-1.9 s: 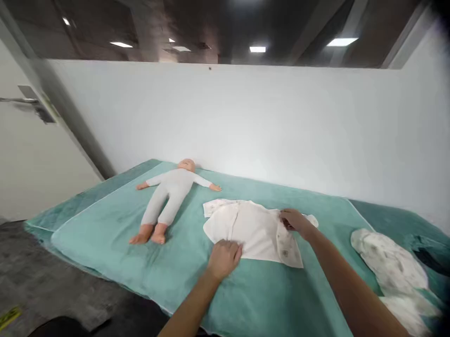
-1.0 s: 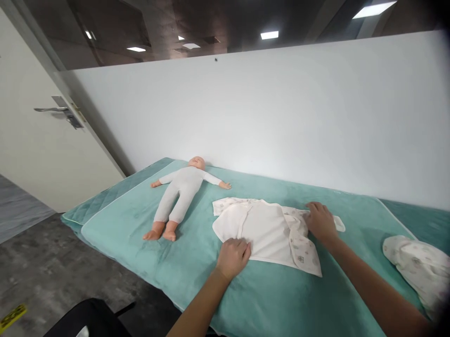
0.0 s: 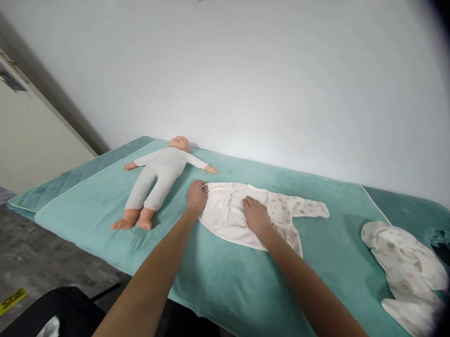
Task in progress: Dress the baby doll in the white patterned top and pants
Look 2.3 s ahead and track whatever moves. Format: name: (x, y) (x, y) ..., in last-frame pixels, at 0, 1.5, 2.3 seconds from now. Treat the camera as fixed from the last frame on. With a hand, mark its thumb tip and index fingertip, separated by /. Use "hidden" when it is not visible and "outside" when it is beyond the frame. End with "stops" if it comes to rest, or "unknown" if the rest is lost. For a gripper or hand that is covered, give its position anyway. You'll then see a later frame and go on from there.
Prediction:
white patterned baby top: (243, 213) (246, 213) (253, 215)
left hand: (204, 185)/(206, 185) (226, 235)/(229, 237) (221, 232)/(227, 234)

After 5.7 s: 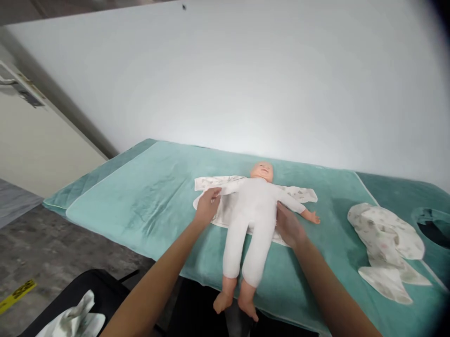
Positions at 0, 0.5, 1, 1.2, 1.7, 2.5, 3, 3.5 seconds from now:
baby doll: (255, 208) (247, 203) (254, 208) (255, 209) (253, 203) (251, 197) (249, 198) (246, 195)
white patterned baby top: (226, 204) (221, 209) (214, 200) (217, 205) (224, 204) (238, 184) (238, 188) (256, 201)
left hand: (219, 196)/(221, 188) (221, 178)/(218, 183) (212, 171)/(214, 175) (226, 181)/(230, 182) (233, 188)/(235, 188) (262, 174)/(261, 175) (240, 207)/(238, 202) (271, 204)/(277, 197)

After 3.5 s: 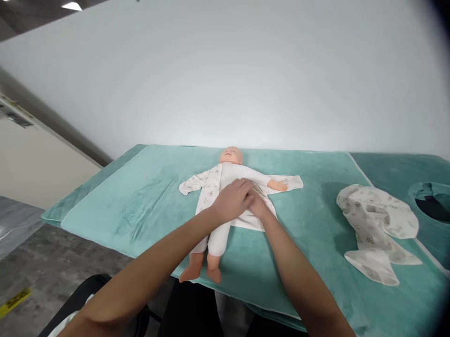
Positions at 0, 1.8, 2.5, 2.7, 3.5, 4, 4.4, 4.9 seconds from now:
white patterned baby top: (236, 195) (244, 197) (225, 191) (222, 188) (225, 195) (229, 181) stops
left hand: (250, 197)/(256, 189) (258, 180)/(261, 180) (214, 187)/(212, 184) (202, 200)/(201, 206) (195, 196)/(195, 196) (207, 182)/(203, 170) (187, 183)/(184, 175) (181, 183)/(180, 174)

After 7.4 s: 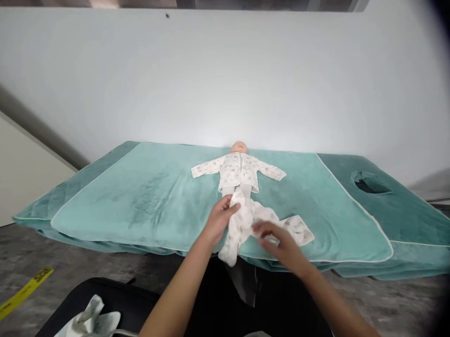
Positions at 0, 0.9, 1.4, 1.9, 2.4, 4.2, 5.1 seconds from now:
white patterned baby pants: (250, 221) (236, 180) (241, 178) (243, 183) (227, 224) (234, 228) (237, 221)
left hand: (243, 204)/(242, 200) (243, 157)/(233, 151) (288, 153)/(275, 147) (254, 166)/(255, 157) (244, 187)/(245, 190) (245, 223)/(245, 218) (249, 204)/(249, 197)
right hand: (260, 240)/(256, 233) (239, 137)/(241, 145) (298, 151)/(271, 154) (268, 178)/(250, 176) (235, 257)/(221, 244) (249, 217)/(249, 209) (257, 201)/(256, 196)

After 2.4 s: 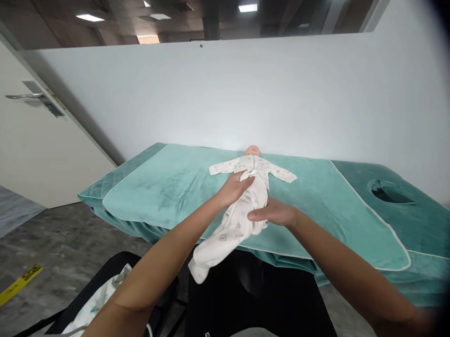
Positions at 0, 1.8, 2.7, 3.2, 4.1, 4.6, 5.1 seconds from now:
white patterned baby pants: (238, 217) (247, 221) (252, 209) (260, 202) (260, 200) (258, 193) (253, 195)
left hand: (255, 175)/(256, 180) (254, 214)/(255, 210) (259, 198)/(259, 192) (265, 186)/(265, 182) (263, 180)/(263, 177) (262, 170)/(260, 171) (241, 178)/(242, 178)
right hand: (246, 221)/(235, 216) (259, 209)/(258, 203) (267, 196)/(266, 193) (274, 194)/(270, 188) (273, 192)/(272, 186) (269, 181)/(268, 178) (268, 186)/(267, 183)

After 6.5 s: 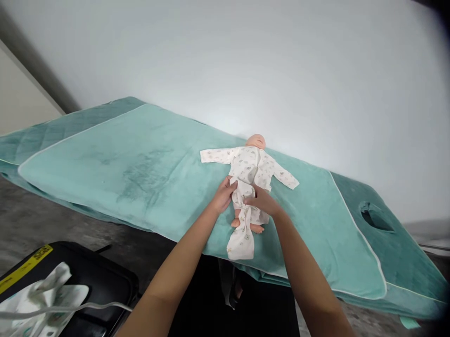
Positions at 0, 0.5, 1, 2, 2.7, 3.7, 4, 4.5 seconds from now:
white patterned baby pants: (246, 211) (247, 210) (243, 211) (248, 206) (244, 207) (248, 205) (248, 204) (256, 205)
left hand: (239, 182)/(236, 185) (249, 199)/(246, 189) (237, 185)/(238, 185) (244, 196)/(242, 185) (238, 192)/(240, 184) (240, 193)/(241, 186) (240, 190)/(240, 184) (255, 210)/(252, 183)
right hand: (243, 202)/(242, 194) (253, 181)/(247, 183) (237, 201)/(237, 199) unknown

